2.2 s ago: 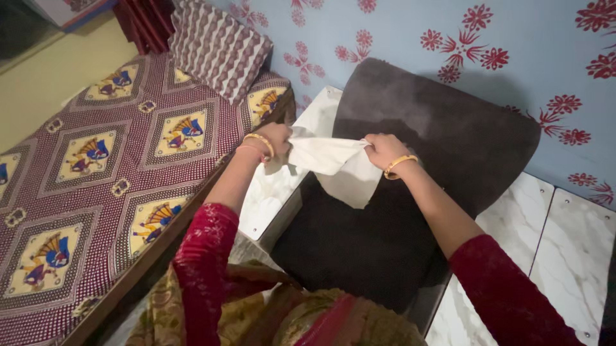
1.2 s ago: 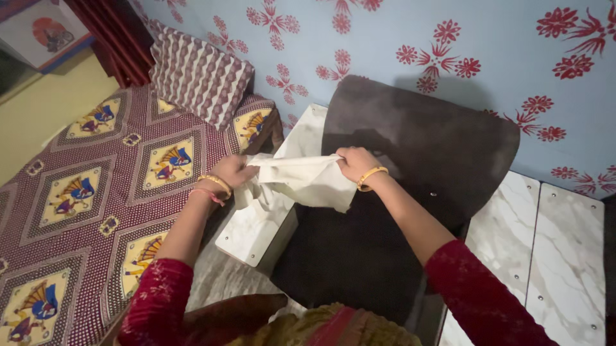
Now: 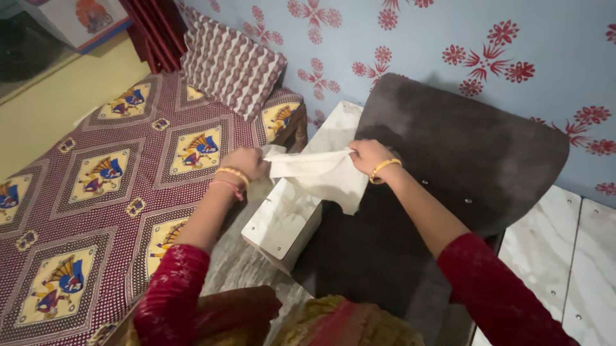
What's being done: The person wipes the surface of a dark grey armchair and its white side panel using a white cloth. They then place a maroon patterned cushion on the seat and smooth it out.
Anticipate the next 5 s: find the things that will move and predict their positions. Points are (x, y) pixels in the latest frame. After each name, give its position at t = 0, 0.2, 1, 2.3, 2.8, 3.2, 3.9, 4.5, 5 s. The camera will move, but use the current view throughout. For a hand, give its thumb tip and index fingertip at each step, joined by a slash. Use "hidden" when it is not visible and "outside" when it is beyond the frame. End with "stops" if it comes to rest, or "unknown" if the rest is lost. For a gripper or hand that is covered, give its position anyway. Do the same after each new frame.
white cloth: (316, 175) (306, 178) (322, 188) (306, 205) (302, 211) (286, 201) (289, 180) (284, 196) (281, 195)
left hand: (268, 165)/(259, 164) (265, 177)/(254, 175) (285, 158)/(285, 149) (255, 193)/(254, 188) (255, 188)/(253, 191) (248, 172)/(244, 169) (263, 182)/(268, 174) (266, 212)/(274, 196) (261, 211)/(273, 196)
right hand: (351, 153)/(350, 149) (348, 151)/(346, 147) (358, 162)/(360, 161) (345, 198)/(354, 205) (344, 200)/(349, 205) (324, 189)/(324, 182) (295, 210)/(305, 190) (284, 230)/(287, 212) (280, 228)/(284, 213)

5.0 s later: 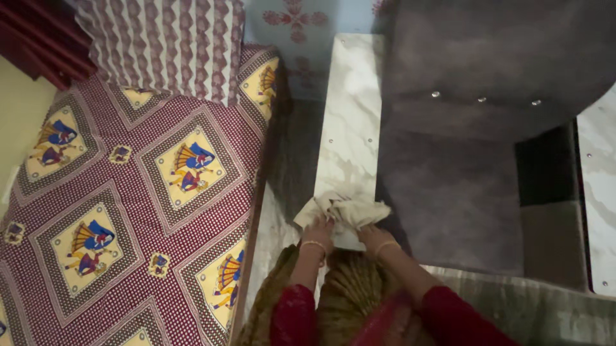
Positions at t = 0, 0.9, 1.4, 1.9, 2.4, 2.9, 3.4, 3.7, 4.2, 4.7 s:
white cloth: (341, 212) (339, 198) (336, 165) (338, 161) (341, 166) (340, 151) (339, 161) (341, 172) (343, 174) (345, 167)
left hand: (331, 242)/(331, 217) (330, 229)/(330, 203) (326, 203)/(330, 171) (326, 200)/(330, 168) (327, 204)/(332, 174) (333, 190)/(334, 157) (326, 200)/(329, 165) (325, 212)/(330, 177) (326, 207)/(333, 179) (334, 186)/(336, 170)
right hand: (365, 250)/(356, 230) (359, 236)/(354, 215) (348, 204)/(345, 178) (345, 205)/(347, 175) (346, 207)/(350, 176) (342, 189)/(344, 161) (349, 207)/(349, 173) (350, 219)/(350, 184) (354, 218)/(353, 187) (351, 209)/(353, 181)

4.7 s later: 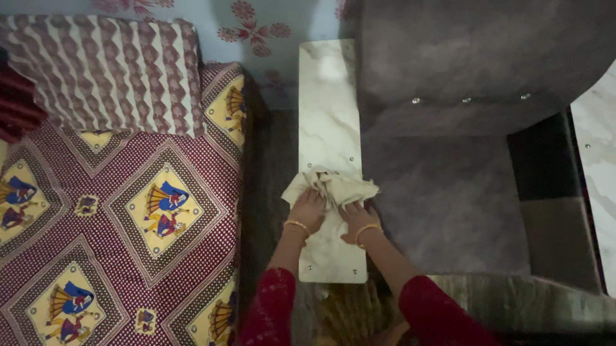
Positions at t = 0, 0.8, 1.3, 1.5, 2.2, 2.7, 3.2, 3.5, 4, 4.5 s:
white cloth: (329, 189) (323, 189) (325, 208) (326, 202) (326, 214) (333, 217) (335, 231) (336, 227) (335, 223) (337, 220)
left hand: (321, 211)/(320, 193) (328, 200)/(317, 174) (332, 221)/(317, 196) (332, 215)/(319, 189) (331, 229)/(318, 201) (331, 236)/(325, 206) (330, 249)/(327, 220) (335, 241)/(332, 210) (331, 238)/(332, 207) (331, 234)/(334, 204)
right hand: (344, 238)/(340, 204) (325, 207)/(330, 181) (329, 233)/(335, 201) (329, 230)/(334, 198) (334, 245)/(337, 210) (340, 248)/(343, 214) (338, 265)/(345, 230) (336, 257)/(346, 226) stops

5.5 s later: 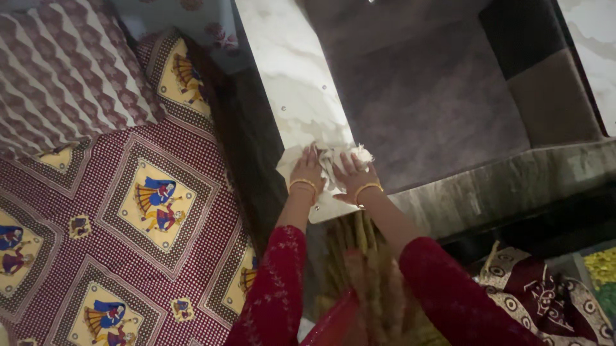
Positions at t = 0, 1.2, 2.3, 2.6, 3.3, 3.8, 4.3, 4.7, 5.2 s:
white cloth: (325, 164) (303, 105) (300, 115) (296, 103) (301, 123) (298, 102) (302, 111) (298, 103) (302, 111)
left hand: (324, 179)/(318, 157) (304, 112)/(289, 91) (301, 123)/(280, 103) (296, 111)/(277, 90) (302, 130)/(282, 110) (298, 111)/(279, 92) (303, 120)/(283, 100) (300, 111)/(282, 92) (304, 120)/(284, 101)
right hand: (336, 198)/(333, 166) (308, 125)/(311, 101) (302, 142)/(304, 106) (298, 130)/(301, 97) (305, 151)/(304, 113) (300, 128)/(301, 94) (304, 138)/(305, 102) (300, 122)/(301, 90) (305, 139)/(305, 101)

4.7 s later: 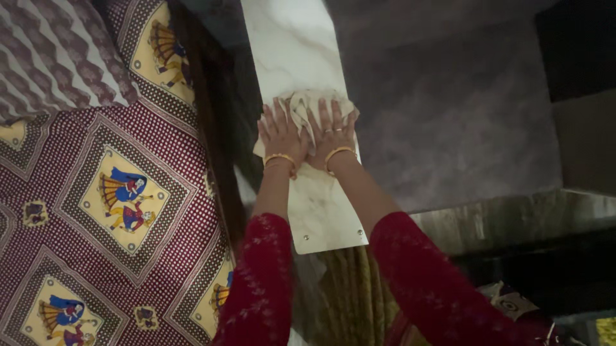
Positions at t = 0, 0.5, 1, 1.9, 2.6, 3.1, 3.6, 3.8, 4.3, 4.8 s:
white cloth: (303, 120) (306, 132) (305, 127) (321, 176) (319, 166) (320, 187) (308, 134) (304, 116) (304, 126) (305, 177)
left hand: (305, 130)/(284, 103) (307, 143)/(285, 116) (306, 135)/(286, 110) (322, 183)/(298, 158) (322, 174)/(298, 148) (323, 195)/(311, 170) (310, 152)/(295, 122) (304, 128)/(285, 98) (302, 137)/(284, 112) (305, 185)/(282, 165)
right hand: (303, 146)/(309, 105) (307, 167)/(312, 121) (307, 156)/(310, 116) (324, 213)/(325, 163) (320, 179)/(324, 147) (327, 205)/(321, 174) (304, 155)/(306, 122) (297, 131)/(299, 101) (296, 139)/(296, 108) (299, 197)/(296, 162)

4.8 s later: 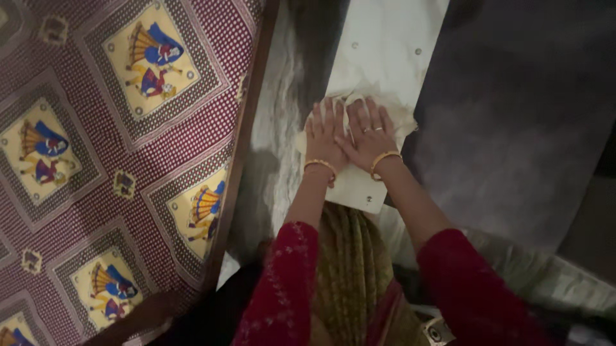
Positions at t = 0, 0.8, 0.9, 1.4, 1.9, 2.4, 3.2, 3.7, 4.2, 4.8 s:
white cloth: (353, 125) (351, 159) (353, 154) (366, 117) (384, 45) outside outside outside outside (382, 30)
left hand: (349, 132)/(339, 101) (351, 171)/(346, 139) (352, 169)/(349, 136) (361, 128)/(366, 93) (376, 57)/(388, 14) outside outside outside outside (379, 37)/(409, 18)
right hand: (339, 140)/(352, 107) (339, 177)/(358, 144) (341, 172)/(361, 142) (349, 127)/(375, 101) (365, 54)/(397, 29) outside outside outside outside (372, 40)/(401, 44)

